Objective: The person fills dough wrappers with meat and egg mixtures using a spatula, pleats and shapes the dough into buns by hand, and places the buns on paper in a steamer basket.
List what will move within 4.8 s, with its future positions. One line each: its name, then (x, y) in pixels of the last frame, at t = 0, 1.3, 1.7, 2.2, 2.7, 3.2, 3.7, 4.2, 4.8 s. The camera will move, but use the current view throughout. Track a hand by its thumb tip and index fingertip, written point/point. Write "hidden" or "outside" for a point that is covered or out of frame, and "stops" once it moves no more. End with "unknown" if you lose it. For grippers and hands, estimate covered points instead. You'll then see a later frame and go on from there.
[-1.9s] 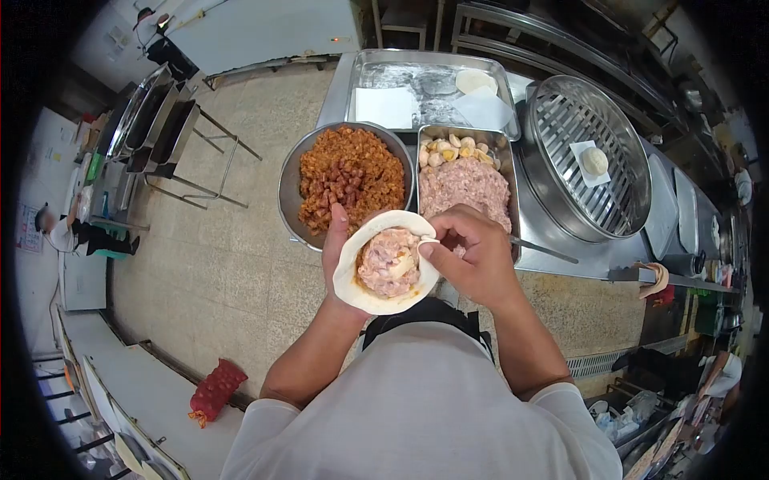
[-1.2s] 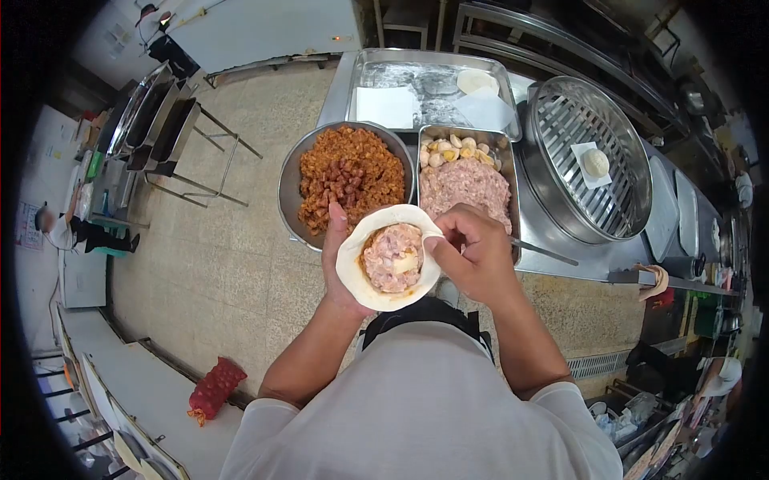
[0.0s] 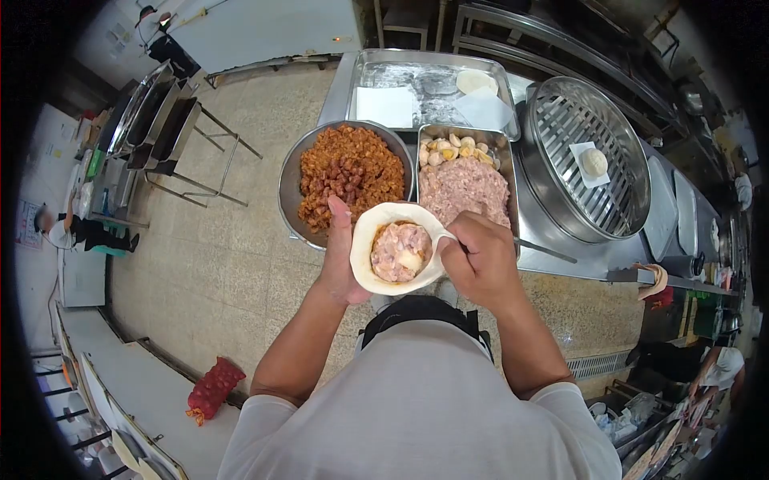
meat-filled pleated bun: (398, 248) (409, 237) (413, 240) (414, 242) (413, 238) (408, 236) (409, 239) stops
left hand: (322, 197)/(412, 205) (378, 220)/(414, 203) (397, 222)/(414, 206) (414, 231)/(421, 212) (409, 216)/(427, 216) (339, 202)/(419, 201) (343, 205)/(421, 202) (344, 205)/(425, 206) (335, 202)/(425, 210)
right hand: (445, 242)/(449, 241) (449, 231)/(452, 224) (451, 239)/(454, 234) (449, 239)/(453, 236) (445, 233)/(449, 228) (439, 231)/(440, 220) (447, 230)/(453, 224) (449, 242)/(455, 238) (447, 243)/(449, 237)

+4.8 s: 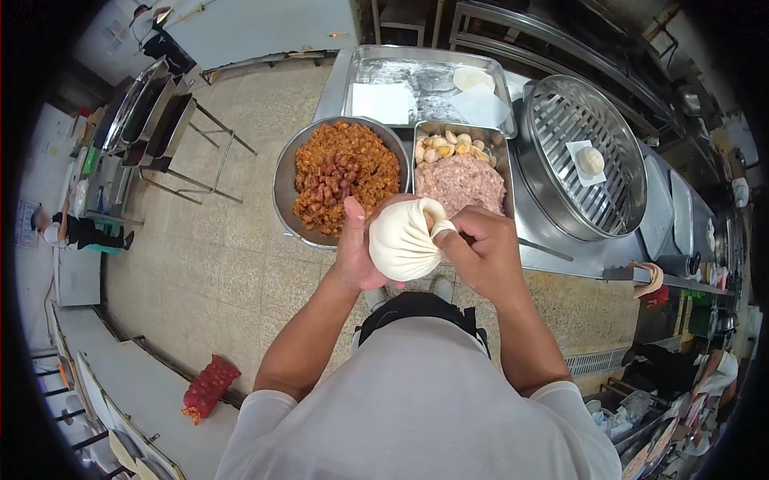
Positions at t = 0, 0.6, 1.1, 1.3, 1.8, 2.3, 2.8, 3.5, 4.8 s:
meat-filled pleated bun: (407, 239) (408, 236) (407, 237) (407, 237) (406, 233) (406, 229) (404, 227) (397, 235) (379, 238)
left hand: (331, 198)/(421, 207) (332, 198)/(423, 209) (339, 193)/(428, 209) (336, 193)/(434, 205) (337, 192)/(425, 210) (335, 183)/(421, 194) (338, 183)/(427, 205) (344, 179)/(415, 208) (331, 195)/(409, 201)
right hand: (444, 240)/(446, 234) (447, 236)/(449, 229) (445, 237)/(448, 238) (447, 231)/(452, 228) (444, 235)/(447, 234) (444, 227)/(446, 223) (446, 230)/(448, 219) (434, 246)/(446, 244) (406, 249)/(405, 235)

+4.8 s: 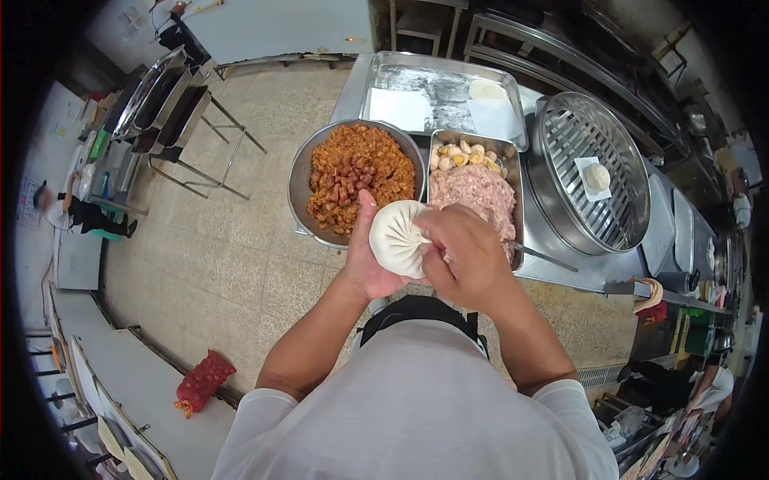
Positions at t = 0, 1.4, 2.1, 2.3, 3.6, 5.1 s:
meat-filled pleated bun: (402, 238) (400, 249) (409, 255) (419, 257) (457, 253) (598, 192)
left hand: (355, 193)/(431, 204) (357, 192)/(429, 209) (373, 198)/(442, 218) (383, 199)/(448, 221) (419, 196)/(481, 220) (541, 144)/(532, 132)
right hand: (430, 248)/(431, 234) (421, 271)/(419, 255) (425, 279)/(424, 263) (432, 282)/(428, 263) (475, 270)/(481, 250) (620, 190)/(585, 172)

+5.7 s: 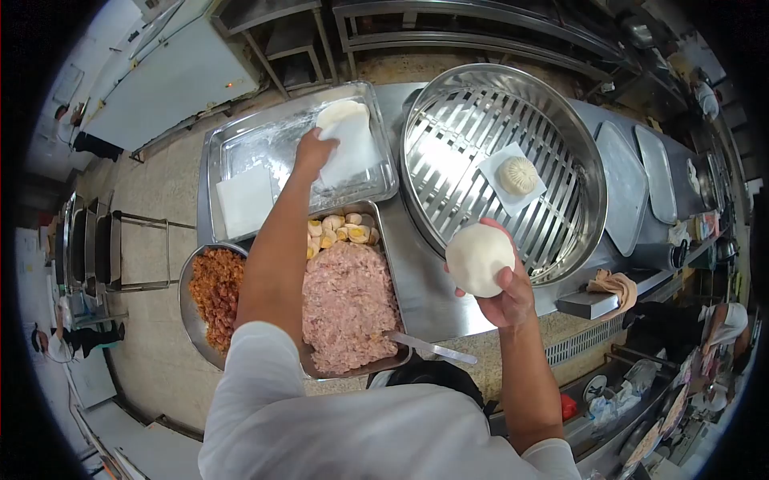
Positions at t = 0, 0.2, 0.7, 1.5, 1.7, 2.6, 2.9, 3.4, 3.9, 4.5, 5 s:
meat-filled pleated bun: (479, 259) (492, 239) (530, 243) (503, 223) (490, 224) (489, 241) stops
single white paper square: (347, 149) (367, 150) (486, 233) (492, 243) (489, 250) (464, 239) stops
stack of white paper squares: (245, 200) (245, 200) (245, 200) (245, 200) (245, 200) (245, 200) (247, 201) (297, 135) (431, 185) stops
left hand: (339, 144)/(329, 130) (368, 138)/(360, 120) (490, 215)/(481, 186) (489, 183)/(477, 185) (491, 186)/(482, 191) (225, 220)/(241, 213) (196, 235)/(212, 230) (219, 189)/(236, 185) (291, 163)/(306, 163) (288, 212)/(304, 205) (270, 235)/(286, 225)
right hand: (508, 273)/(484, 219) (508, 256)/(504, 199) (516, 261)/(535, 207) (510, 249)/(513, 197) (492, 244)/(489, 202) (261, 188)/(263, 171) (253, 185)/(255, 168) (327, 120)/(331, 106) (462, 127)/(477, 114) (334, 119)/(338, 98) (345, 122)/(357, 106)

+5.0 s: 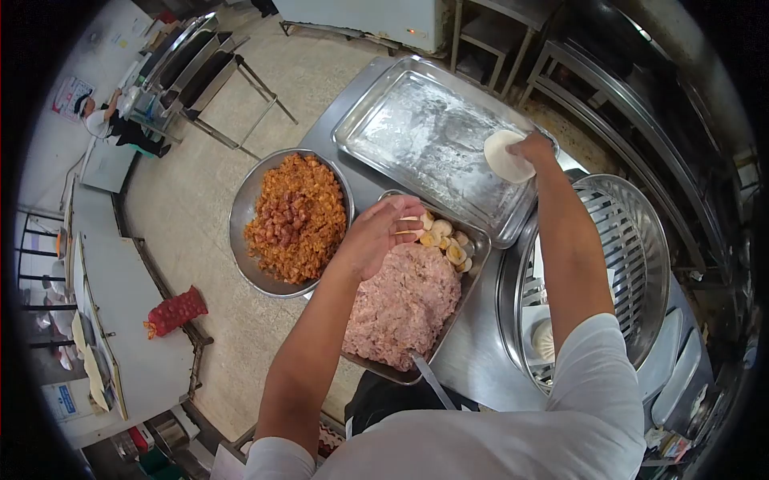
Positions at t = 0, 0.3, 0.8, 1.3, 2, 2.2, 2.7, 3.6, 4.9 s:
flat round dough wrapper: (509, 156) (509, 159) (405, 203) (326, 301) (255, 287) (187, 304) (139, 385) (150, 451) outside
floured metal tray: (440, 146) (440, 146) (440, 146) (446, 137) (393, 99) (283, 92) (154, 306) (160, 424) outside
left hand: (397, 201)/(414, 202) (410, 196)/(427, 198) (315, 192)/(395, 165) (256, 291)/(308, 261) (187, 291)/(226, 248) (140, 319)/(156, 273) (127, 404)/(126, 378) (150, 468)/(145, 457) outside
right hand: (508, 151)/(524, 145) (515, 158)/(526, 151) (512, 138)/(527, 133) (540, 153)/(544, 146) (511, 98)/(507, 96) (404, 73)/(403, 74) (143, 285)/(149, 284) (125, 398)/(130, 397) outside/(154, 478)

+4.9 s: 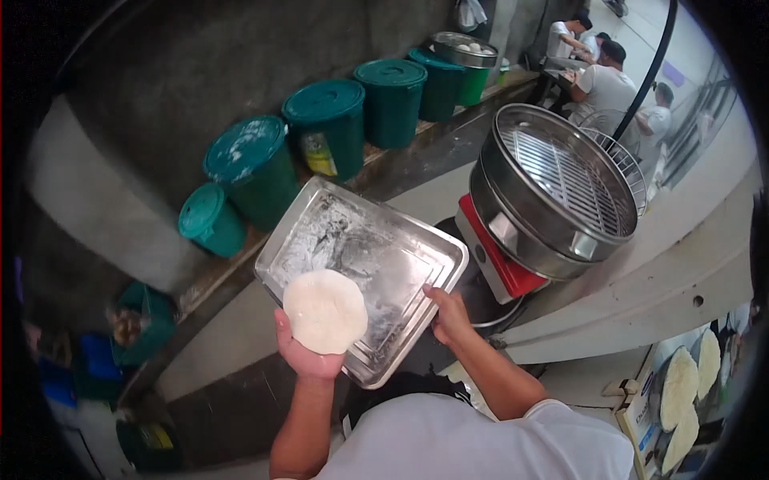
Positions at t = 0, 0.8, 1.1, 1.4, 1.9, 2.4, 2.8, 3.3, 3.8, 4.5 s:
flat round dough wrapper: (324, 312) (358, 97) (357, 66) (350, 70) (339, 97) (355, 92) (364, 141) (405, 229) (485, 419) outside
floured metal tray: (362, 276) (387, 113) (391, 80) (394, 68) (394, 68) (394, 68) (394, 68) (394, 68) (394, 68) hidden
left hand: (277, 316)/(310, 287) (346, 87)/(360, 93) (345, 59)/(358, 65) (336, 63)/(350, 69) (325, 89)/(341, 98) (345, 88)/(356, 93) (358, 131)/(369, 142) (407, 214)/(416, 231) (496, 416)/(499, 419) outside
right hand: (427, 288)/(424, 283) (412, 125)/(410, 126) (397, 87)/(399, 89) (380, 81)/(380, 87) (394, 81)/(397, 80) (379, 85)/(360, 89) (385, 138)/(375, 141) (422, 251)/(423, 242) (479, 432)/(493, 433) outside

